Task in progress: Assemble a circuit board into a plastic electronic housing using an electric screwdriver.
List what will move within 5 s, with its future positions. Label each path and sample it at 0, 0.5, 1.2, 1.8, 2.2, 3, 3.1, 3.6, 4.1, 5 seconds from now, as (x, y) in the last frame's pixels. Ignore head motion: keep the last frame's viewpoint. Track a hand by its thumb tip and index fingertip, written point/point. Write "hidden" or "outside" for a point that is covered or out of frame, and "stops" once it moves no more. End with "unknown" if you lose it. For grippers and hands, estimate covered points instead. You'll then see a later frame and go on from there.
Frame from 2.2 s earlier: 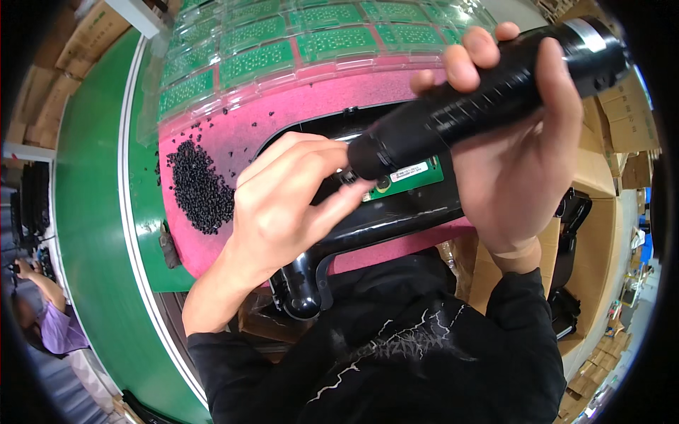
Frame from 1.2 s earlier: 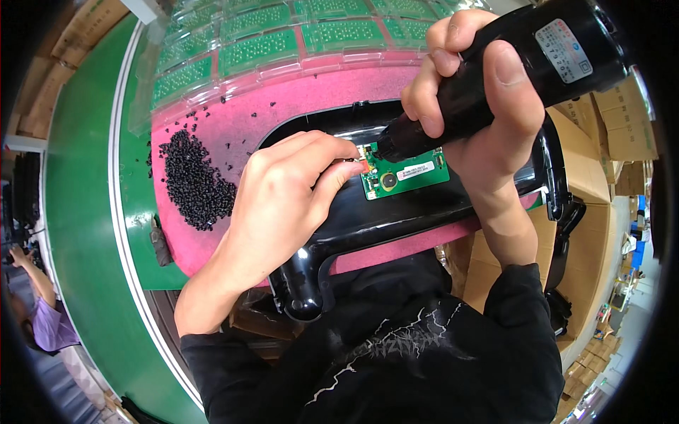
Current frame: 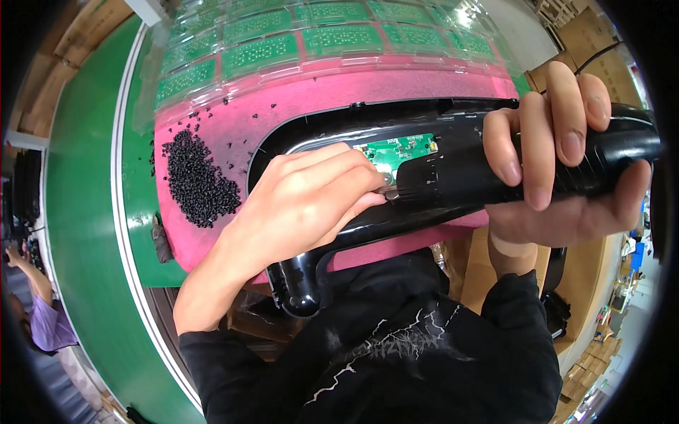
black electric screwdriver: (520, 164) (516, 179) (500, 186) (513, 187) (521, 203) (548, 146) (542, 140) (496, 110) (492, 76) (492, 76)
black plastic housing: (408, 201) (408, 201) (408, 201) (408, 201) (408, 201) (408, 201) (408, 201) (425, 201) (482, 177) hidden
green circuit board: (398, 157) (398, 157) (398, 157) (398, 157) (398, 157) (398, 157) (398, 157) (402, 191) (400, 207) hidden
left hand: (375, 196)/(368, 185) (365, 194)/(364, 182) (357, 168)/(350, 162) (365, 194)/(357, 181) (374, 206)/(368, 186) (356, 197)/(366, 151) (350, 179)/(358, 143) (325, 161)/(316, 149) (255, 210)/(269, 169) (79, 259)/(73, 251)
right hand: (633, 196)/(599, 124) (614, 257)/(569, 141) (508, 306)/(463, 187) (582, 263)/(527, 157) (606, 292)/(586, 186) (563, 153)/(514, 108) (555, 152)/(504, 101) (541, 64)/(523, 69) (634, 164)/(646, 166) (532, 216)/(529, 215)

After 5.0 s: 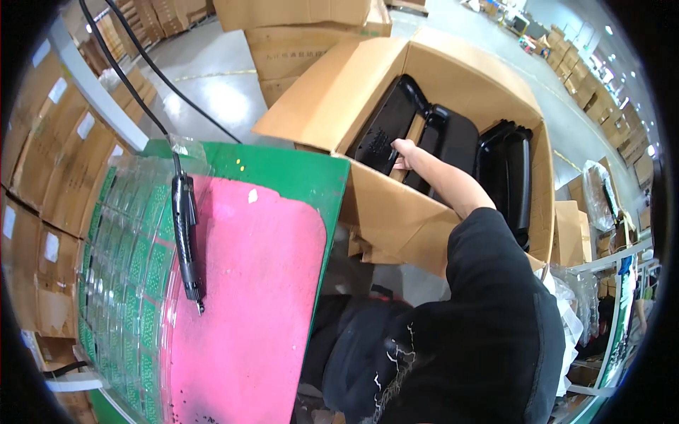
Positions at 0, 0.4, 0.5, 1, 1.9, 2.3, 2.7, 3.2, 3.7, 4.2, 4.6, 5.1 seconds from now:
black plastic housing: (387, 125) (352, 103) (311, 134) (265, 304) (283, 313) (269, 306) (277, 313) (271, 308) (269, 321) stops
green circuit board: hidden hidden hidden hidden (86, 266) (86, 266) (86, 268) (62, 289) (154, 398) (263, 408) (237, 385) (227, 368)
left hand: outside outside outside (209, 377)/(194, 370) (217, 369)/(209, 372) (214, 367)/(202, 368) (217, 368)/(206, 369) (216, 368)/(193, 361) (188, 408)/(166, 380) (275, 418)/(267, 393) (265, 404)/(222, 375) (259, 391)/(219, 374)
right hand: (388, 144)/(387, 146) (369, 115)/(369, 121) (351, 143)/(348, 150) (260, 365)/(257, 369) (100, 253)/(96, 246) (103, 247)/(90, 243) (102, 258)/(99, 252) (91, 269)/(73, 269) (240, 390)/(168, 390) (279, 359)/(269, 356) (259, 344)/(237, 328) (258, 336)/(222, 324)

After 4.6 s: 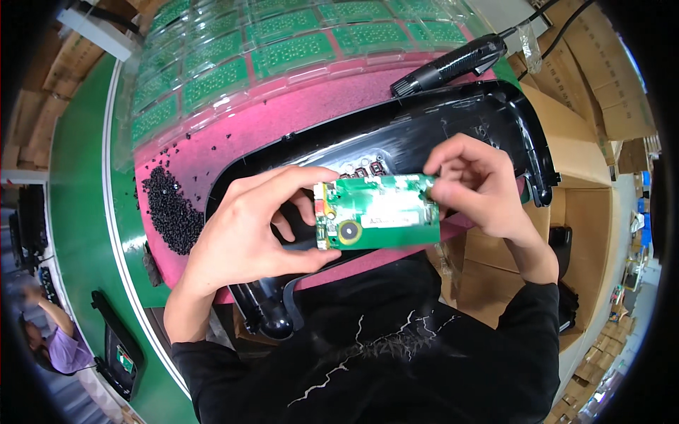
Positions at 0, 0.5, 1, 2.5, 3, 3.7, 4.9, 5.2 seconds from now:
black electric screwdriver: (449, 67) (449, 67) (449, 67) (423, 31) (437, 196) (392, 223) (389, 172) (342, 216)
green circuit board: (377, 212) (353, 178) (351, 178) (341, 187) stops
left hand: (322, 251)/(337, 177) (316, 227)/(307, 168) (316, 227)/(308, 169) (233, 133)/(236, 121) (314, 183)/(312, 171) (315, 187)/(310, 173) (322, 203)/(315, 193) (324, 197)/(323, 188)
right hand: (429, 204)/(424, 167) (400, 191)/(397, 144) (401, 192)/(394, 145) outside unknown

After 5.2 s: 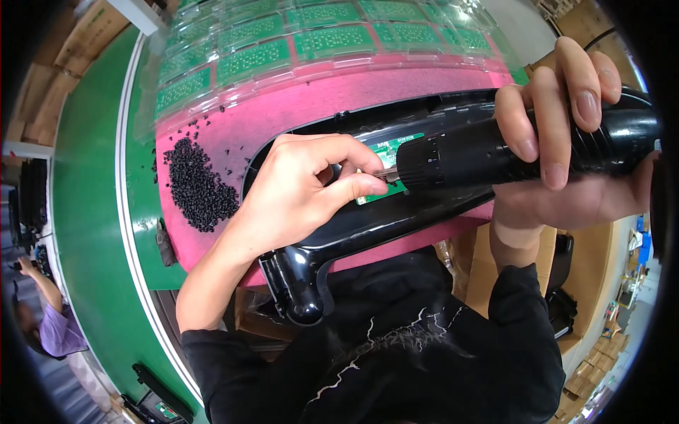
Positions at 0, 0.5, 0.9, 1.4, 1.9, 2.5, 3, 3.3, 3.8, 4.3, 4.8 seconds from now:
black electric screwdriver: (520, 148) (500, 127) (493, 95) (467, 85) (440, 89) (485, 121) (516, 182) (521, 182) (488, 154) (469, 168) (493, 166)
left hand: (373, 179)/(370, 171) (373, 174)/(362, 155) (331, 141)/(329, 134) (343, 135)/(322, 140) (344, 159)/(327, 159) (355, 172)/(348, 162) (375, 178)/(380, 171) (376, 187)/(378, 176) (348, 145)/(360, 127) (339, 163)/(366, 132) (369, 185)/(381, 155)

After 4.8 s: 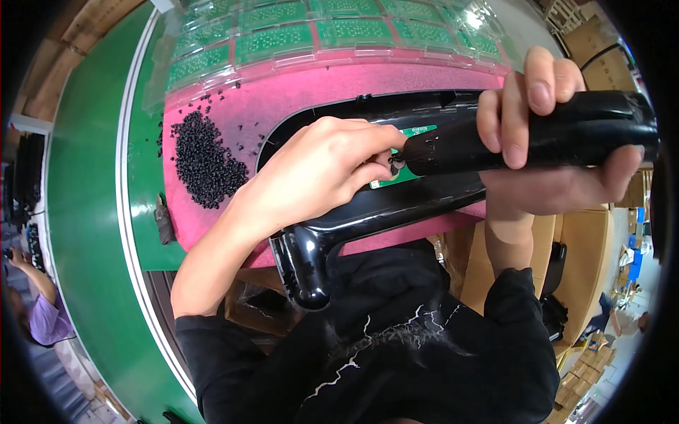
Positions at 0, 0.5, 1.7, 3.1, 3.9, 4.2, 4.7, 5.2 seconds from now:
black electric screwdriver: (525, 136) (551, 166) (495, 66) (465, 43) stops
black plastic housing: hidden hidden hidden hidden hidden (564, 277) (532, 264) (558, 257)
left hand: (385, 169)/(399, 141) (396, 188)/(417, 138) (356, 118)/(364, 95) (85, 313)/(76, 297) (94, 285)/(83, 306) (84, 233)/(59, 242) (99, 174)/(81, 158) (427, 210)/(432, 196)
right hand: (640, 179)/(556, 85) (629, 251)/(594, 150) (533, 32)/(510, 31) (615, 232)/(634, 221) (589, 296)/(615, 284) (596, 190)/(612, 185) (514, 234)/(523, 243) (575, 258)/(574, 255)

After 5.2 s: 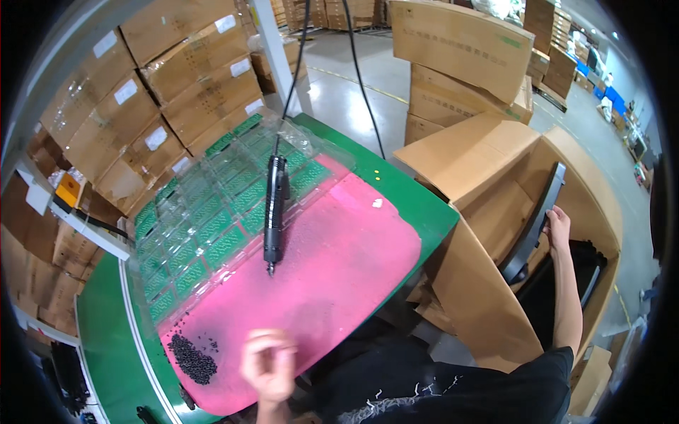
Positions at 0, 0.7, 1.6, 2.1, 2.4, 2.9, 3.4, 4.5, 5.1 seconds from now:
black plastic housing: (536, 225) (522, 212) (515, 227) (329, 288) (287, 297) (353, 256) (350, 258) (268, 316) (268, 316)
green circuit board: hidden hidden hidden hidden hidden (232, 139) (216, 148) (242, 178) (217, 278)
left hand: (290, 347)/(281, 341) (405, 359)/(410, 346) (447, 335)/(414, 281) (260, 388)/(255, 364) (228, 344)/(207, 324) (246, 310)/(239, 300) (241, 314)/(233, 308) (245, 303)/(213, 273) (239, 321)/(209, 285)
right hand: (548, 210)/(545, 208) (542, 204)/(536, 197) (607, 113)/(579, 115) (379, 295)/(369, 288) (258, 253)/(260, 241) (239, 149)/(242, 141) (233, 139)/(225, 132) (249, 196)/(245, 153) (227, 312)/(194, 231)

